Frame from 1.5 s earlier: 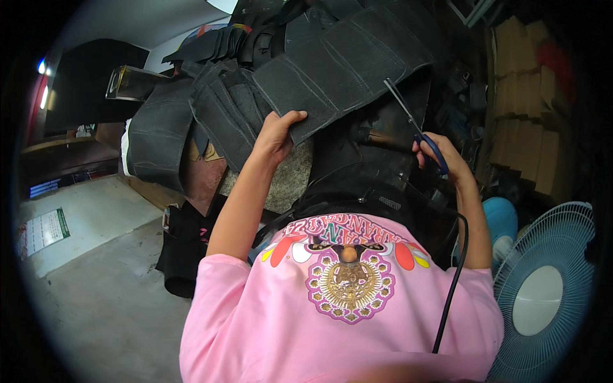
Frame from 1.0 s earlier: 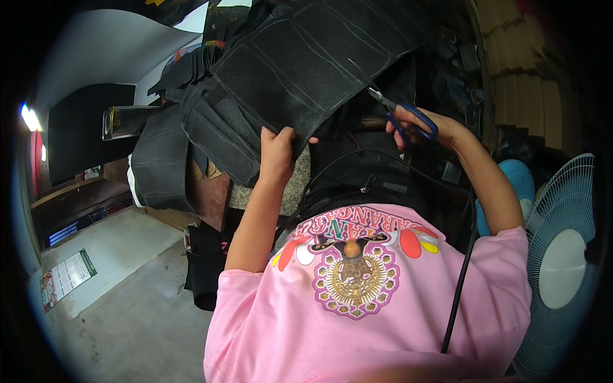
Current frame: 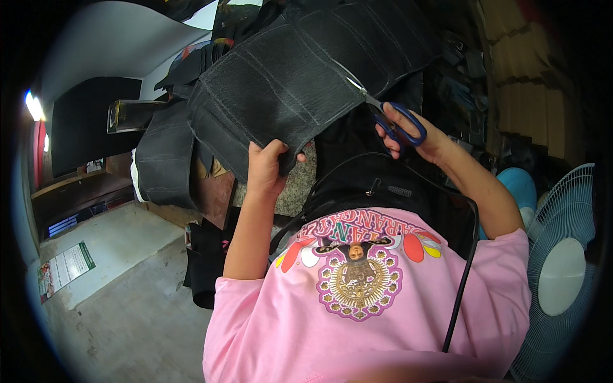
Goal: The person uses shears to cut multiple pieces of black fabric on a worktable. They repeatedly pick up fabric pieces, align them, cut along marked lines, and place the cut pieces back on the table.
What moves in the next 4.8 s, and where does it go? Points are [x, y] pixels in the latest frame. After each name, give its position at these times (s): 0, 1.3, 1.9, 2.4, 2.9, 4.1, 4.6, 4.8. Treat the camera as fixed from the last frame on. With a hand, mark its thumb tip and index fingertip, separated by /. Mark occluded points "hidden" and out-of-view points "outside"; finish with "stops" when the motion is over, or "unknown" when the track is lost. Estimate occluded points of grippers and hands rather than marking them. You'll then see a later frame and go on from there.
blue-handled shears: [377, 105] [306, 74] [306, 68] [349, 105] [356, 119] [343, 100] [319, 86] [310, 88]
long chalk-marked black fabric sheet: [316, 72] [318, 49] stops
cut black fabric panel: hidden [250, 123] [252, 118] [237, 101] [274, 66] [292, 95] [265, 91] [261, 94]
left hand: [285, 143]/[288, 121] [247, 184]/[249, 161] [249, 180]/[249, 158] [256, 124]/[255, 114] [304, 103]/[298, 94] [302, 109]/[285, 89] [278, 111]/[267, 96] [272, 115]/[263, 100]
right hand: [386, 102]/[384, 135] [308, 72]/[318, 102] [315, 59]/[318, 102] [358, 110]/[361, 132] [367, 129]/[365, 146] [353, 97]/[352, 128] [324, 86]/[331, 115] [318, 90]/[321, 117]

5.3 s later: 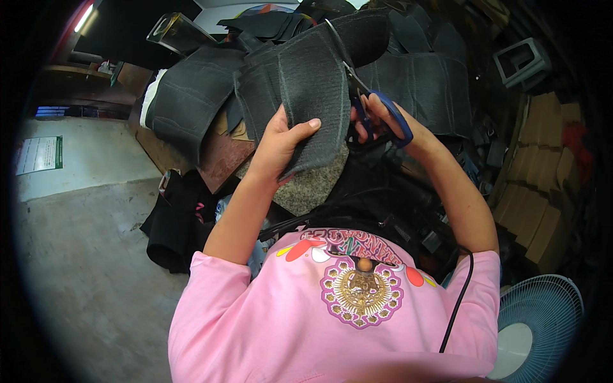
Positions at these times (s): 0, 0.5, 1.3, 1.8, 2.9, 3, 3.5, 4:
blue-handled shears: [364, 91] [361, 105] [435, 104] [446, 161] [431, 198] [434, 199] [433, 179] [435, 169]
long chalk-marked black fabric sheet: [414, 92] [414, 92] [414, 92] [414, 92] [433, 108] [425, 101] [413, 111] [410, 109]
cut black fabric panel: [314, 96] [301, 85] [275, 86] stops
left hand: [318, 119]/[315, 103] [328, 128]/[325, 109] [257, 96]/[217, 77] [309, 94]/[295, 63] [367, 120]/[374, 101] [362, 120]/[370, 97] [348, 137]/[356, 113] [347, 139]/[354, 120]
right hand: [369, 93]/[356, 120] [391, 110]/[367, 150] [446, 114]/[424, 131] [448, 167]/[437, 183] [439, 206]/[421, 218] [442, 206]/[421, 215] [442, 189]/[420, 202] [446, 180]/[423, 195]

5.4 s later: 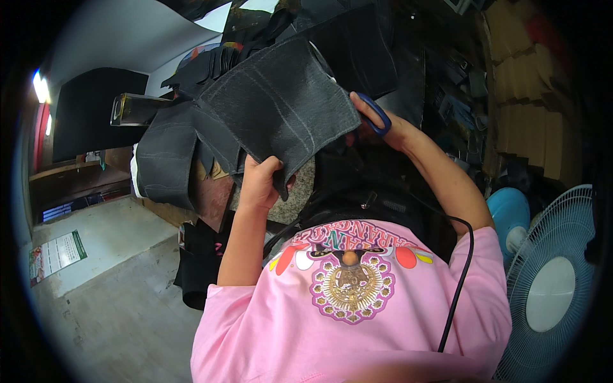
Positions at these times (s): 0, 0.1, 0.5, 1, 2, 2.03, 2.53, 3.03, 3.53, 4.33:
blue-handled shears: [356, 103] [352, 109] [345, 85] [364, 142] [366, 144] [365, 143] [365, 135] [363, 136] [362, 133] [365, 124]
long chalk-marked black fabric sheet: [352, 53] [324, 58] stops
cut black fabric panel with pointed corner: [280, 107] [272, 108] [277, 113] [269, 76] [302, 83] [300, 82] [293, 104] [282, 102] [289, 107] [303, 117]
left hand: [282, 163]/[284, 142] [279, 164]/[281, 143] [280, 165]/[282, 145] [302, 110]/[288, 98] [324, 122]/[310, 104] [322, 122]/[309, 105] [333, 131]/[329, 126] [326, 130]/[328, 137] [328, 134]/[335, 141] [336, 155]/[344, 160]
right hand: [350, 93]/[341, 123] [344, 98]/[334, 124] [350, 85]/[352, 112] [374, 157]/[371, 163] [377, 152]/[370, 170] [378, 151]/[371, 170] [377, 140]/[370, 162] [375, 147]/[365, 162] [378, 139]/[364, 163] [376, 130]/[367, 150]

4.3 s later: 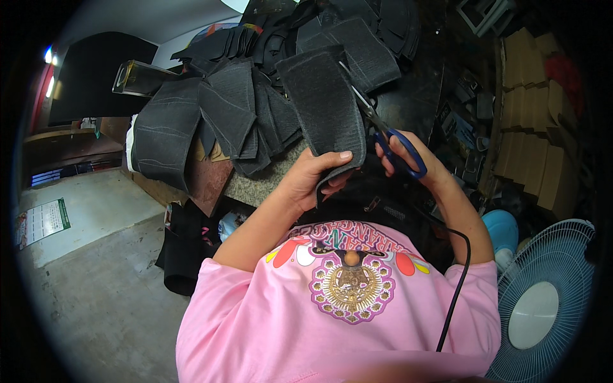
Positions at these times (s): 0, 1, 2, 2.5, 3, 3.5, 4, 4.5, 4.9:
blue-handled shears: [382, 127] [392, 103] [410, 161] [415, 155] [413, 146] [409, 155] [405, 154] [394, 113] [404, 126]
cut black fabric panel with pointed corner: [324, 110] [322, 102] [235, 100] stops
left hand: [352, 153]/[357, 160] [330, 138]/[332, 123] [257, 109]/[232, 95] [262, 109]/[239, 95] [263, 108]/[240, 94] [260, 110]/[239, 95] [271, 106]/[239, 85] [314, 123]/[312, 97] [319, 108]/[320, 101]
right hand: [394, 135]/[378, 153] [419, 119]/[390, 141] [407, 174]/[413, 181] [409, 157]/[410, 169] [407, 153]/[410, 166] [402, 157]/[406, 169] [400, 158]/[400, 171] [385, 115]/[394, 135] [399, 129]/[407, 150]

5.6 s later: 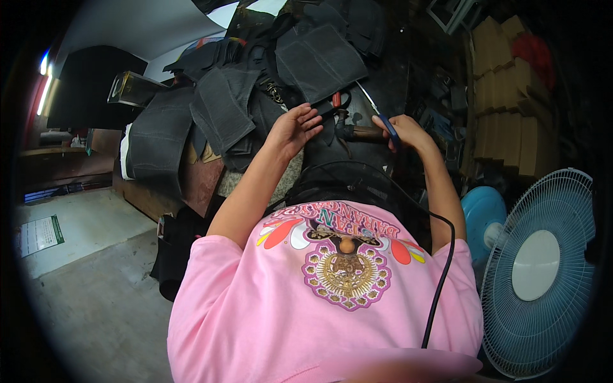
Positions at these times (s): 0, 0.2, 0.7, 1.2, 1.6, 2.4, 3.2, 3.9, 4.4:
blue-handled shears: [380, 115] [371, 106] [383, 109] [407, 165] [441, 192] [415, 195] [407, 193] [402, 195] [451, 192]
left hand: [306, 106]/[310, 105] [310, 105]/[314, 104] [303, 105]/[304, 102] [288, 155]/[299, 139] [296, 158]/[301, 139] [304, 164]/[306, 146] [308, 190]/[308, 192] [299, 191]/[297, 189] [291, 188]/[292, 189]
right hand: [372, 118]/[388, 136] [362, 109]/[379, 128] [377, 116]/[386, 128] [399, 175]/[402, 178] [425, 198]/[431, 197] [406, 203]/[404, 200] [393, 206]/[396, 208] [389, 207]/[393, 205] [446, 198]/[459, 193]

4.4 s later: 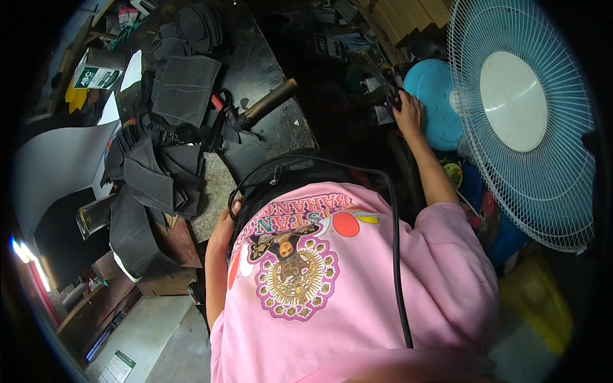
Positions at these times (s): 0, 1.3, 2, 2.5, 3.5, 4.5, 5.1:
blue-handled shears: [391, 96] [367, 137] [376, 178] [375, 152] [331, 171] [323, 231] [350, 235]
left hand: [237, 202]/[245, 199] [238, 184]/[241, 169] [243, 196]/[240, 191] [243, 195]/[241, 190] [239, 240]/[235, 237] [266, 281]/[262, 279] [284, 282]/[279, 278]
right hand: [391, 104]/[398, 90] [363, 147]/[372, 147] [368, 185]/[372, 188] [364, 163]/[368, 163] [334, 205]/[329, 189] [334, 242]/[329, 232] [353, 249]/[349, 240]

